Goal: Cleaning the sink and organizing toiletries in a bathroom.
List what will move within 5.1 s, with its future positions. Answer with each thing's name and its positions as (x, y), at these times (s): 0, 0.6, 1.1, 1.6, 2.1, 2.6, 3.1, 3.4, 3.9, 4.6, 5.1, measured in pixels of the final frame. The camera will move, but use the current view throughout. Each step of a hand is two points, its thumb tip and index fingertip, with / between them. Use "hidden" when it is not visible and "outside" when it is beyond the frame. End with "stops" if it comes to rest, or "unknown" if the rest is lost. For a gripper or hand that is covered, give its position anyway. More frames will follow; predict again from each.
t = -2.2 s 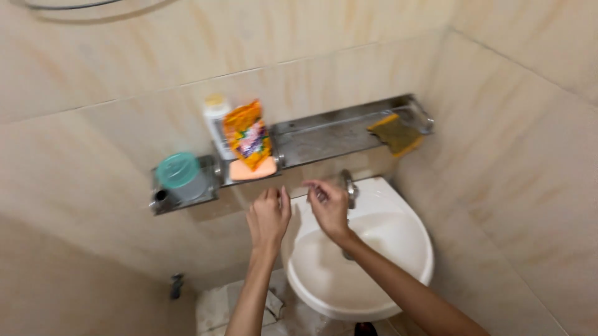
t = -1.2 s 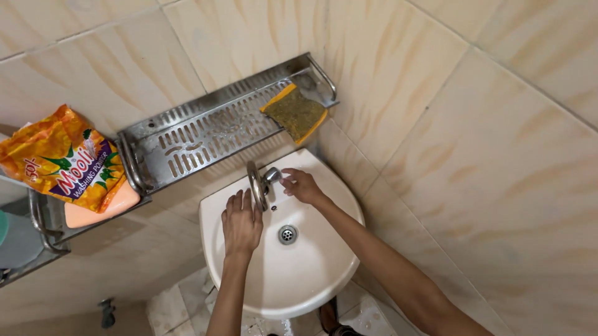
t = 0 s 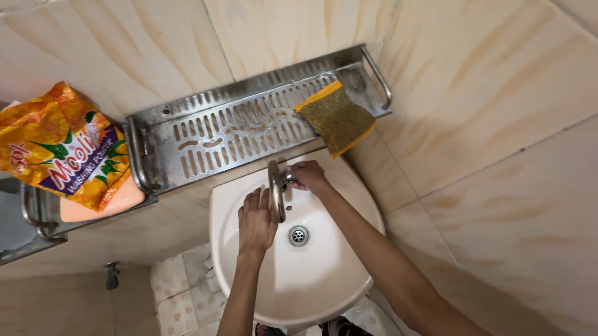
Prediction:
chrome sink faucet knob: (292, 176) (298, 173) (298, 166) (297, 172) (290, 161) (293, 172) (292, 175) (292, 172) (299, 164) hidden hidden
left hand: (271, 210)/(265, 189) (271, 207)/(258, 181) (269, 211)/(258, 189) (271, 209)/(263, 186) (262, 206)/(253, 185) (265, 206)/(257, 186) (263, 206)/(253, 184) (260, 208)/(252, 187) (250, 222)/(238, 202) outside outside
right hand: (287, 169)/(288, 171) (296, 181)/(292, 167) (298, 170)/(294, 163) (288, 164)/(292, 169) (288, 163)/(286, 153) (287, 164)/(288, 166) (293, 177)/(290, 166) (292, 180)/(286, 166) (302, 172)/(304, 165) outside outside

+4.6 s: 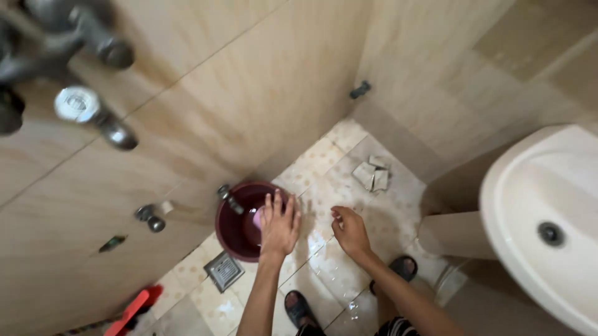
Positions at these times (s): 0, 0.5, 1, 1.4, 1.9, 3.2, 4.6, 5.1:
pink plastic water dipper: (258, 218) (258, 218) (258, 218) (260, 195) (263, 191) (250, 166) stops
small metal bib tap handle: (224, 192) (224, 192) (224, 192) (224, 192) (204, 146) (211, 141) stops
left hand: (298, 212)/(292, 193) (235, 200)/(227, 187) (223, 185)/(212, 176) (225, 188)/(216, 180) (209, 153)/(202, 143) (218, 148)/(209, 138) (225, 139)/(220, 148) (223, 142)/(223, 150)
right hand: (336, 220)/(335, 208) (272, 197)/(266, 188) (269, 185)/(264, 176) (277, 183)/(273, 182) (273, 187)/(275, 187) (266, 174)/(263, 174) stops

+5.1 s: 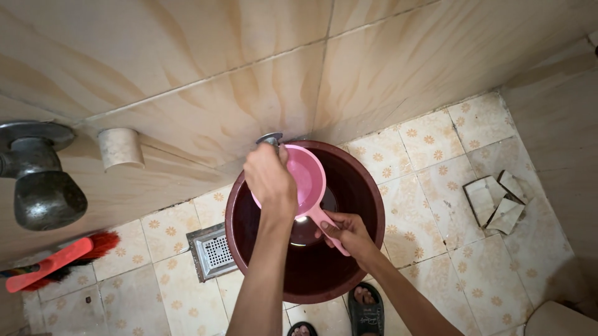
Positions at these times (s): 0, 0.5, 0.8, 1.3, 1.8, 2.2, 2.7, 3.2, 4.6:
pink plastic water dipper: (301, 181) (294, 179) (300, 179) (302, 176) (301, 175) (306, 177) (316, 184) (371, 229) hidden
small metal bib tap handle: (269, 150) (270, 148) (274, 149) (273, 146) (272, 146) (278, 145) (292, 168) (292, 168) hidden
left hand: (281, 146)/(275, 158) (274, 164)/(281, 145) (282, 155)/(276, 156) (285, 144)/(274, 146) (285, 156)/(279, 135) (288, 139)/(280, 143) (286, 153)/(269, 141) (379, 207)/(371, 167) unknown
right hand: (321, 223)/(314, 211) (323, 220)/(315, 209) (323, 220)/(316, 209) (323, 217)/(316, 212) (325, 215)/(317, 205) (326, 217)/(318, 208) (338, 221)/(331, 213) (391, 295)/(376, 275) unknown

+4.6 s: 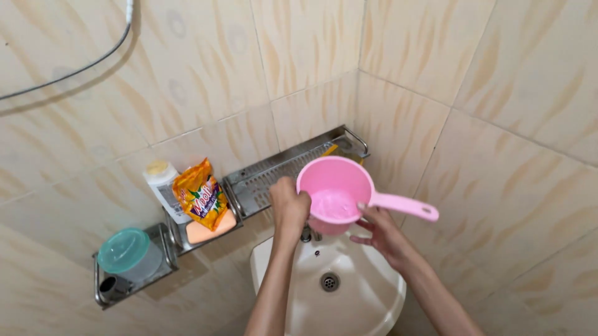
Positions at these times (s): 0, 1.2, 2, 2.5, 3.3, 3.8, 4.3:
pink plastic water dipper: (336, 194) (307, 134) (338, 122) (366, 119) (347, 119) (332, 118) (379, 148)
yellow-edged scouring pad: (338, 151) (338, 151) (336, 136) (336, 129) (317, 136) (298, 140) (341, 148)
left hand: (298, 194)/(298, 193) (277, 158)/(283, 161) (311, 169)/(310, 154) (348, 169)/(339, 145) (309, 150)/(301, 144) (295, 152)/(286, 147) (324, 158)/(322, 154)
right hand: (360, 209)/(359, 199) (308, 143)/(333, 118) (328, 134)/(383, 109) (353, 128)/(397, 108) (338, 140)/(372, 111) (323, 143)/(357, 112) (380, 162)/(412, 137)

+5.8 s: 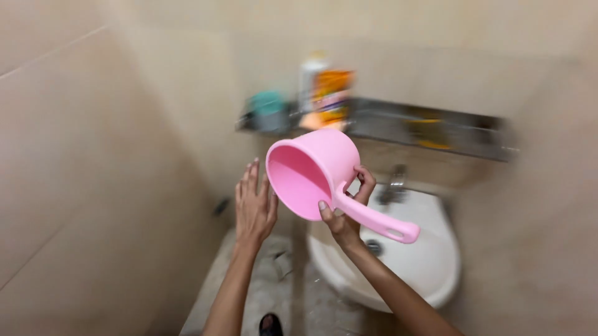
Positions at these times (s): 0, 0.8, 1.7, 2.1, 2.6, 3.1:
pink plastic water dipper: (314, 175) outside outside outside outside outside
left hand: (274, 191)/(267, 166) outside outside outside outside outside
right hand: (321, 202)/(358, 167) outside outside outside outside outside

